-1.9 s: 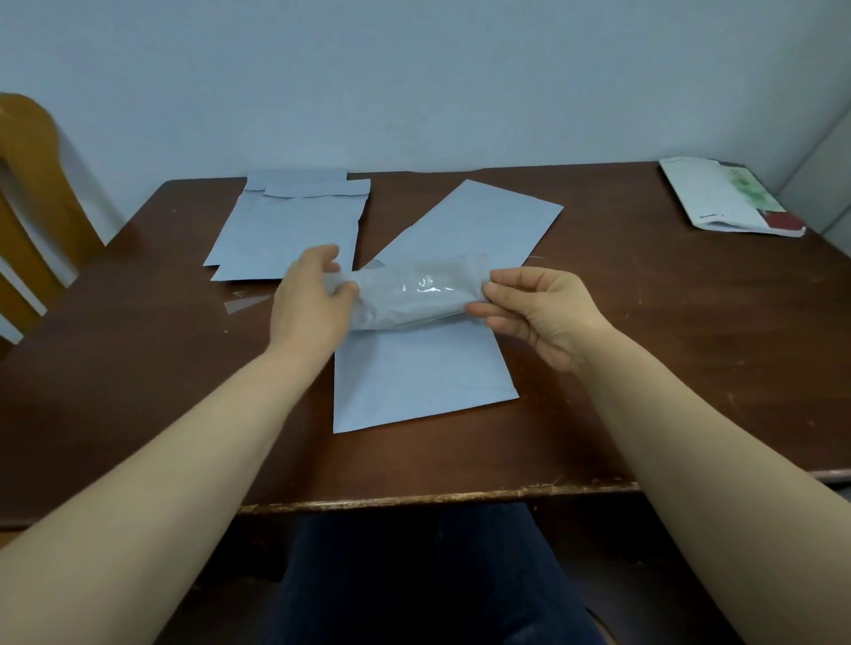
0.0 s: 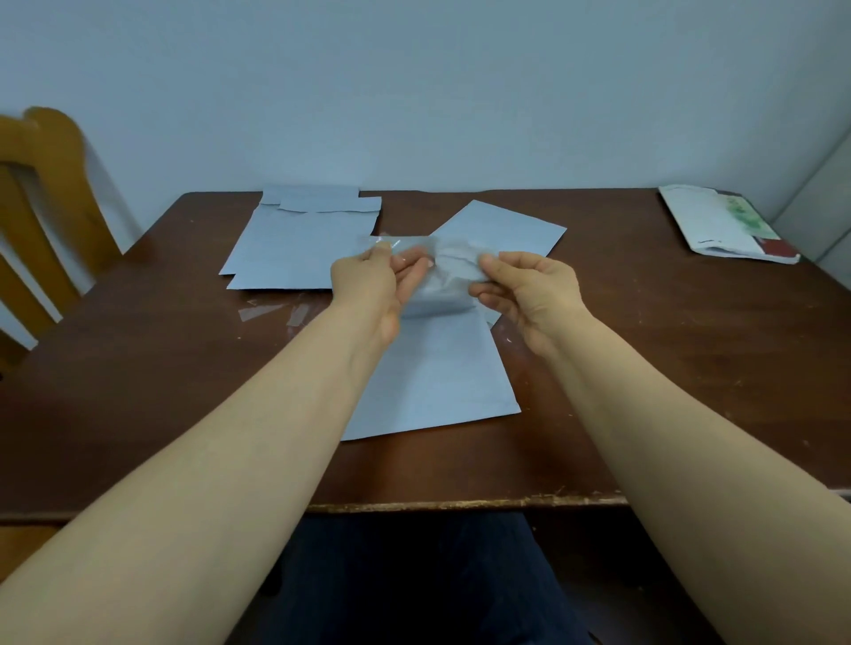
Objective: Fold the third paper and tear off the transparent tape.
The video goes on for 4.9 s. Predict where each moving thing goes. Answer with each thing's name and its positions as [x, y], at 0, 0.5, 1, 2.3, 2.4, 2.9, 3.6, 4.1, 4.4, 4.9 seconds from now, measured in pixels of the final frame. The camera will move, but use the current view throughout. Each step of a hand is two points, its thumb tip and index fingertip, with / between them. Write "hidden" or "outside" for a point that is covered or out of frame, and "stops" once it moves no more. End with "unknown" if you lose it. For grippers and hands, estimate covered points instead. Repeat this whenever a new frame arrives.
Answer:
pale grey mailer envelope: [432, 352] [441, 333] [439, 339] [432, 342] [437, 344] [436, 341] [449, 348] [449, 360] stops
transparent tape strip: [406, 250] [332, 278] [266, 302] hidden hidden hidden hidden hidden hidden hidden
right hand: [480, 256]/[486, 258] [508, 266]/[513, 271] [495, 274]/[500, 282] [495, 280]/[499, 282] [499, 282]/[498, 282] [506, 263]/[505, 258] [483, 249]/[490, 240] [481, 244]/[487, 246] [484, 263]/[487, 248] [480, 276]/[483, 256]

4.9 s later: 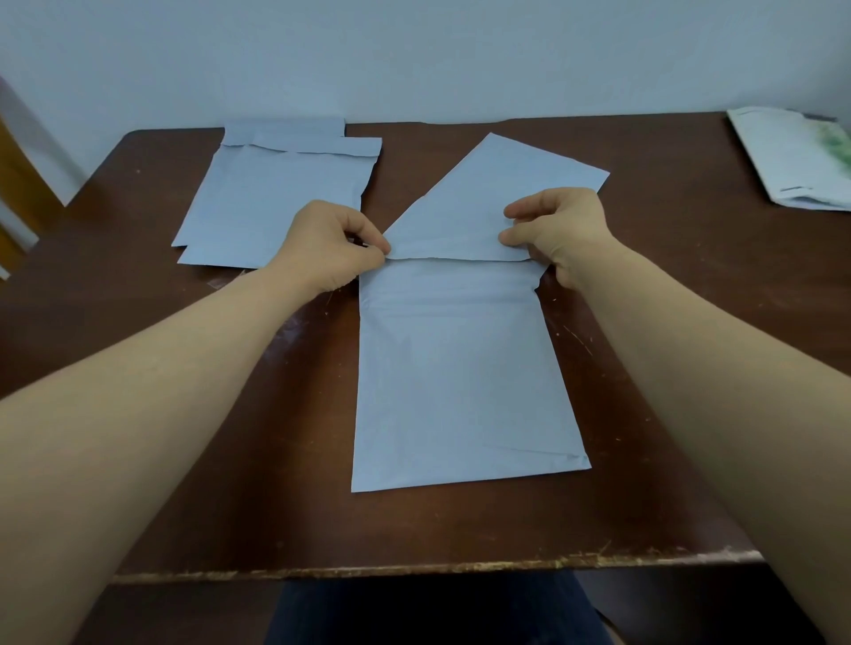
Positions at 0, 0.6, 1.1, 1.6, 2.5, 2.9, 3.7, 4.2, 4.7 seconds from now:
pale grey mailer envelope: [461, 359] [466, 366] [469, 358] [468, 362] [484, 373] [486, 382] [474, 376] [473, 371] [474, 381]
left hand: [374, 255]/[389, 246] [370, 266]/[386, 266] [455, 293]/[450, 247] [410, 287]/[385, 280] [546, 295]/[478, 247] [565, 325]/[507, 252] [452, 273]/[435, 235] [429, 287]/[418, 262] [437, 304]/[433, 266]
right hand: [500, 243]/[504, 217] [502, 251]/[505, 230] [502, 250]/[502, 231] [503, 247]/[514, 236] [510, 240]/[519, 230] [507, 237]/[516, 225] [480, 226]/[471, 258] [478, 267]/[473, 250] [457, 286]/[453, 275]

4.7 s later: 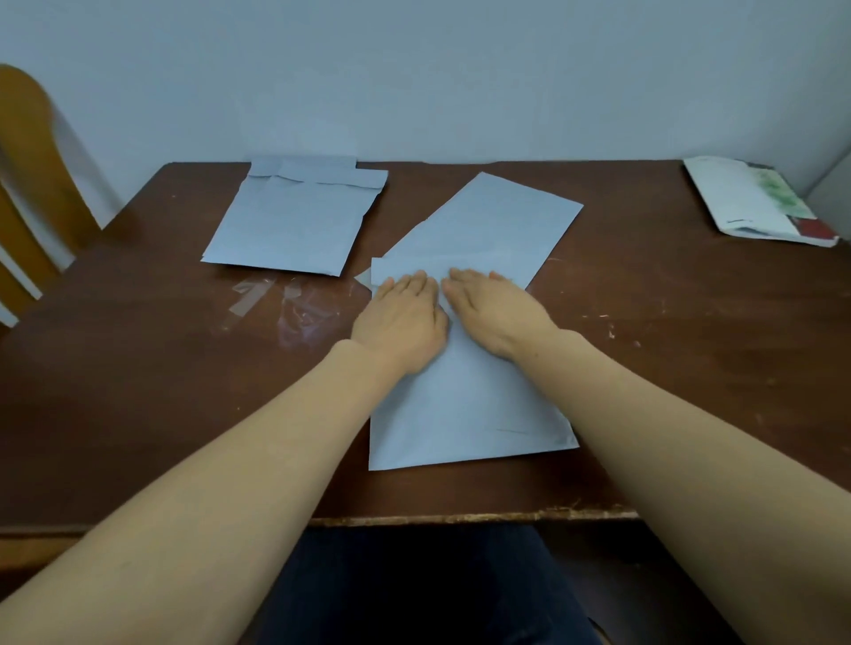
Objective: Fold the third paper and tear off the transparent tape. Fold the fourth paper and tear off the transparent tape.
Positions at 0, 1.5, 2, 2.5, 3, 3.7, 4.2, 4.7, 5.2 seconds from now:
pale grey mailer envelope: [465, 366] [453, 212] [307, 165] [294, 198] stops
pale grey mailer envelope: [481, 229] [481, 229] [481, 229] [481, 229] [489, 265] [515, 337] [524, 334] [542, 351] [581, 288]
transparent tape strip: hidden hidden hidden hidden hidden [538, 430] [543, 426] [585, 443] hidden
left hand: [434, 302]/[431, 272] [333, 248]/[340, 258] [202, 201]/[179, 187] [241, 232]/[227, 228] [327, 287]/[300, 232] [413, 326]/[438, 277] [466, 342]/[477, 314] [460, 356]/[488, 333] [565, 222]/[518, 137]
right hand: [452, 287]/[448, 281] [527, 197]/[525, 154] [359, 178]/[375, 142] [354, 194]/[363, 173] [424, 282]/[428, 252] [516, 319]/[485, 311] [582, 317]/[588, 291] [588, 323]/[603, 322] [622, 168]/[582, 170]

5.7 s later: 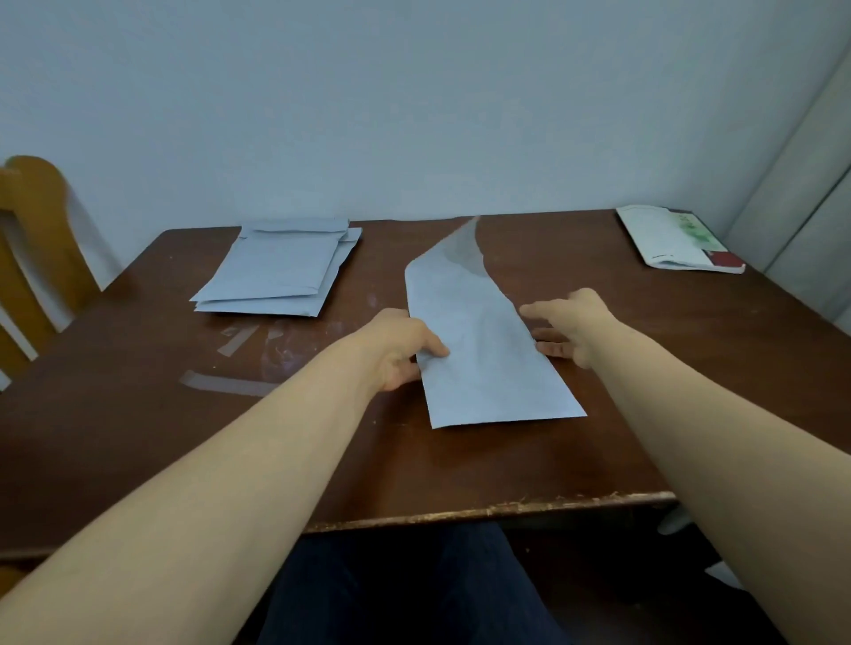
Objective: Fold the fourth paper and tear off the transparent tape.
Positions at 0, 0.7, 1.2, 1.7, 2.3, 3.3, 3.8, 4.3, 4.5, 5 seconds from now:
pale grey mailer envelope: [481, 339] [464, 335] [471, 343] [479, 367] [471, 367] [470, 362] [486, 365] [484, 361] [487, 362] [470, 365]
left hand: [444, 358]/[448, 328] [435, 315]/[429, 298] [419, 330]/[416, 312] [407, 349]/[431, 329] [405, 358]/[432, 335] [376, 366]/[434, 351] [482, 345]/[480, 310] [482, 355]/[468, 318] [483, 356]/[468, 318] [461, 349]/[445, 317]
right hand: [519, 312]/[547, 305] [498, 309]/[513, 301] [504, 323]/[505, 308] [515, 348]/[503, 327] [532, 351]/[500, 331] [542, 367]/[512, 348] [543, 367]/[511, 352] [562, 358]/[508, 351] [514, 295]/[474, 273] [472, 334]/[474, 312]

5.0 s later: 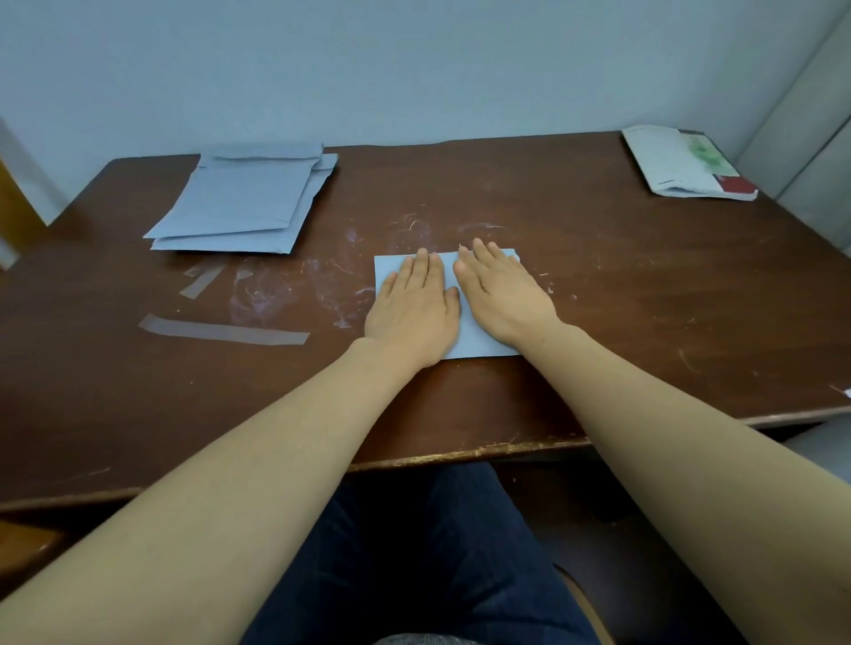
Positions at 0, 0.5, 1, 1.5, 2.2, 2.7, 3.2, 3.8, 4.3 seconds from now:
pale grey mailer envelope: [459, 303] [456, 305] [471, 303] [460, 307] [464, 302] [466, 295] [462, 291] [457, 291] [453, 286]
left hand: [449, 286]/[432, 252] [447, 285]/[408, 252] [443, 272]/[411, 235] [424, 293]/[397, 259] [413, 280]/[391, 250] [460, 361]/[468, 294] [448, 312]/[458, 304] [396, 229]/[399, 244] [384, 215]/[388, 232]
right hand: [461, 269]/[464, 245] [467, 271]/[486, 241] [492, 245]/[509, 217] [493, 280]/[502, 250] [507, 264]/[513, 238] [509, 344]/[491, 306] [503, 310]/[494, 305] [524, 257]/[525, 250] [519, 253]/[523, 244]

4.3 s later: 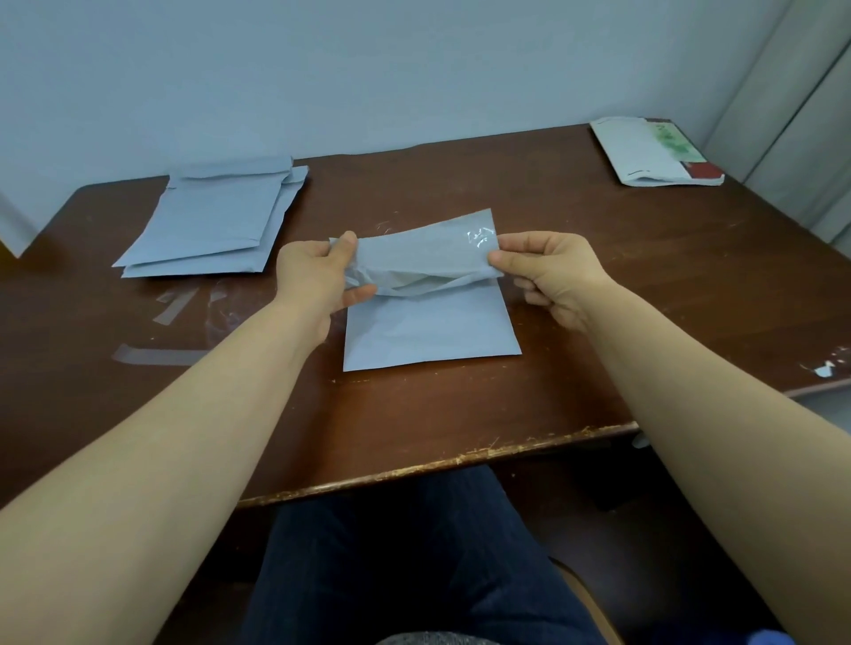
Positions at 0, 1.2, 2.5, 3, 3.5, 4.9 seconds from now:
pale grey mailer envelope: [425, 295] [446, 309] [438, 270] [425, 272] stops
transparent tape strip: [425, 246] [364, 263] [275, 268] [263, 306] [255, 308] [281, 344]
left hand: [350, 230]/[356, 246] [472, 212]/[478, 228] [180, 209]/[202, 202] [205, 267]/[194, 256] [133, 261]/[141, 272] [349, 186]/[349, 178]
right hand: [488, 257]/[492, 248] [479, 243]/[470, 238] [496, 222]/[503, 227] [468, 223]/[475, 228] [465, 219]/[471, 224] [445, 197]/[435, 177]

